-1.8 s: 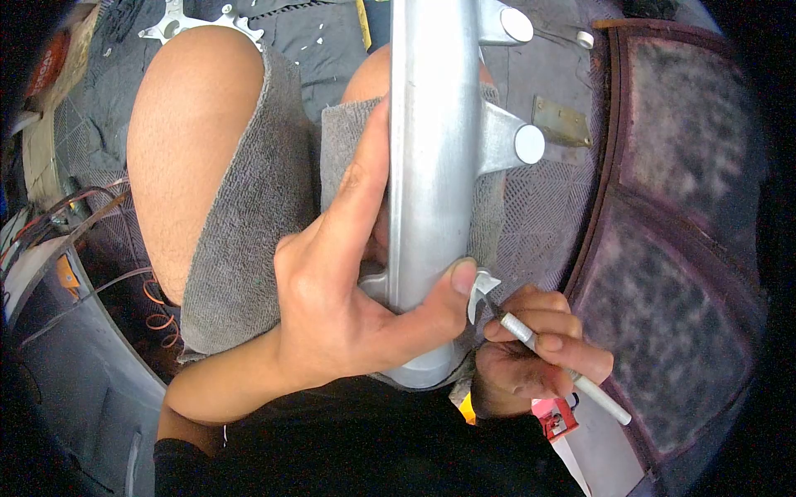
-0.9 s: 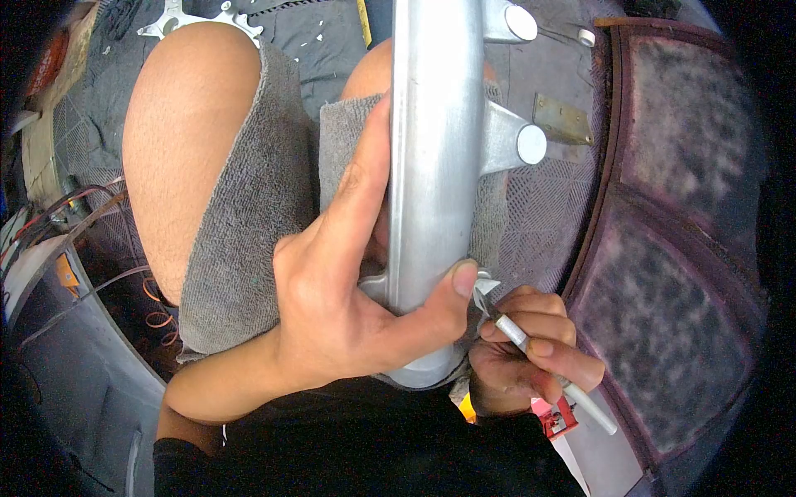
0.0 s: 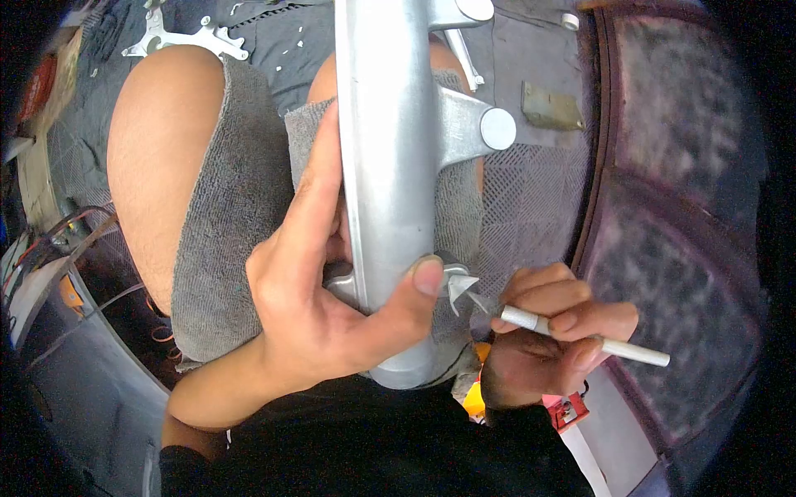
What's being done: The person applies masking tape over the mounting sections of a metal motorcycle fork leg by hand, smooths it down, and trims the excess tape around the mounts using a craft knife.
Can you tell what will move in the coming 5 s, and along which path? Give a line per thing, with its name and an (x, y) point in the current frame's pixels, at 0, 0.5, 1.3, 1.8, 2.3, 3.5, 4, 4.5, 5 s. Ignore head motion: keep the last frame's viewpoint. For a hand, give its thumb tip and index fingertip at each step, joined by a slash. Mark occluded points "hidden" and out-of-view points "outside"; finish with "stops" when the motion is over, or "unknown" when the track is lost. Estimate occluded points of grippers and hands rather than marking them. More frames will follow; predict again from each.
silver metal motorcycle fork leg: (391, 159) (389, 162) (396, 162) (388, 185) (399, 185) (391, 160) (392, 151) (391, 162) (390, 162)
white-handled craft knife: (572, 334) (581, 314) (588, 311) (565, 357) (577, 338) (585, 321) (587, 305) (593, 262) (620, 286)
right hand: (594, 357)/(571, 315) (579, 338)/(538, 298) (577, 330)/(561, 287) (524, 375)/(528, 323) (531, 342)/(538, 313) (560, 345)/(549, 282) (546, 323)/(526, 266) (538, 316)/(554, 281) (666, 298)/(623, 278)

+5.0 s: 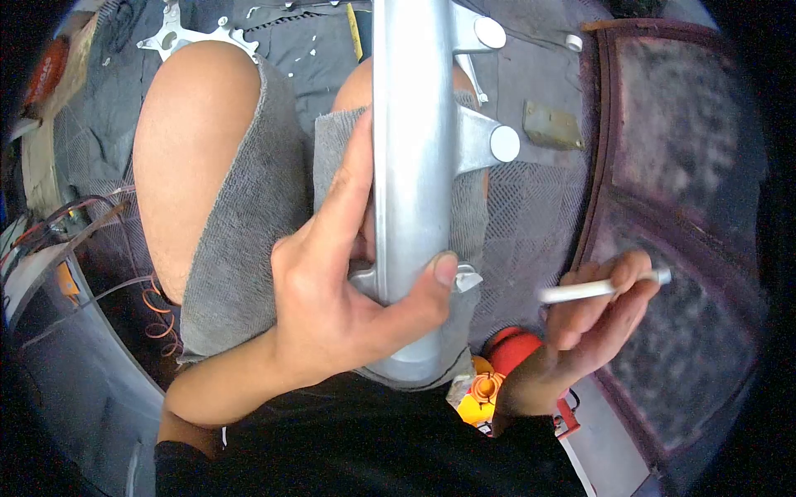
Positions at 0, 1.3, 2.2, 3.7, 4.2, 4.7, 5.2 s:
silver metal motorcycle fork leg: (414, 168) (412, 190) (414, 171) (416, 171) (416, 171) (417, 171) (409, 165)
white-handled craft knife: (609, 286) (573, 259) (567, 325) (563, 323) (564, 311) (581, 300) (549, 350)
left hand: (444, 258)/(360, 116) (447, 262)/(360, 133) (446, 259)/(361, 127) (447, 259)/(362, 122) (448, 259)/(367, 123) (450, 261)/(364, 126) (440, 256)/(356, 114)
right hand: (652, 295)/(613, 278) (597, 244)/(610, 206) (537, 348)/(541, 303) (549, 367)/(528, 293) (544, 368)/(521, 284) (555, 305)/(551, 274) (469, 350)/(499, 295)

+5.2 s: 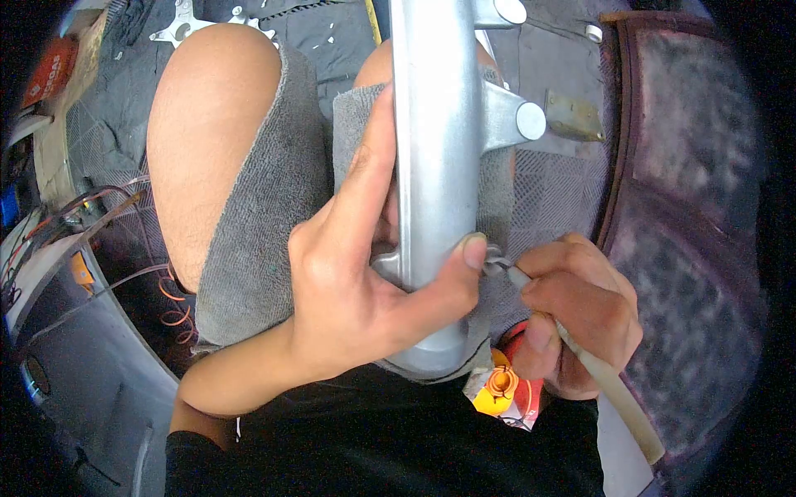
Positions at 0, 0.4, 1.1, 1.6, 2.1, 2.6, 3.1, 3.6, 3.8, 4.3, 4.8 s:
silver metal motorcycle fork leg: (438, 147) (440, 151) (443, 154) (456, 172) (450, 168) (447, 162) (447, 164) (447, 164) (445, 163) (442, 159) (443, 148)
white-handled craft knife: (580, 349) (594, 340) (608, 312) (598, 330) (598, 321) (606, 316) (597, 328) (584, 352) (569, 360) (547, 370) (592, 287)
left hand: (469, 244)/(380, 92) (473, 246)/(381, 96) (478, 253)/(385, 98) (482, 262)/(399, 109) (479, 260)/(399, 108) (485, 259)/(392, 106) (483, 258)/(392, 104) (480, 259)/(390, 103) (474, 258)/(390, 103) (473, 255)/(388, 104) (479, 249)/(385, 105)
right hand: (496, 346)/(532, 288) (533, 335)/(558, 303) (571, 335)/(582, 277) (545, 328)/(559, 290) (531, 310)/(557, 275) (573, 335)/(576, 281) (533, 373)/(561, 278) (516, 381)/(551, 288) (497, 393)/(531, 293) (480, 384)/(520, 301) (515, 301)/(556, 274)

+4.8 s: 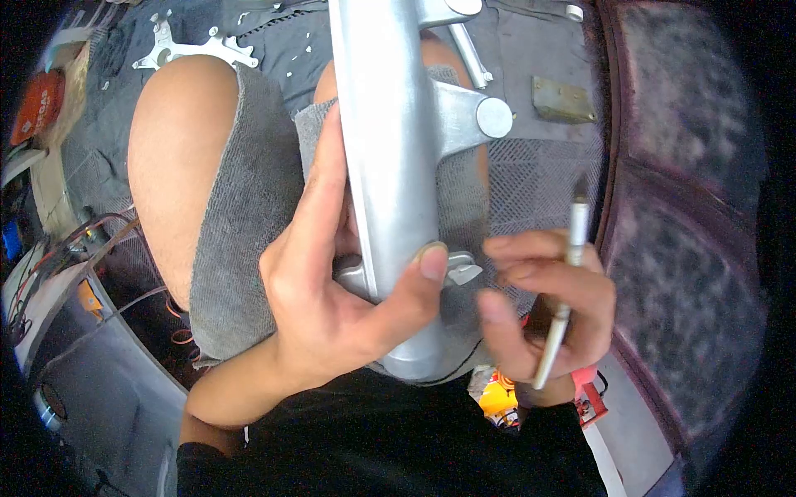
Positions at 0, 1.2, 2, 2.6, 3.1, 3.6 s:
white-handled craft knife: (570, 281) (531, 281) (535, 290) (549, 286) (548, 273) (536, 278)
left hand: (436, 250)/(333, 116) (433, 254)/(335, 114) (426, 244)/(326, 99) stops
right hand: (487, 300)/(525, 270) (450, 305)/(480, 289) (454, 306)/(473, 300) (472, 298)/(496, 288) (459, 298)/(488, 288) (456, 308)/(486, 298)

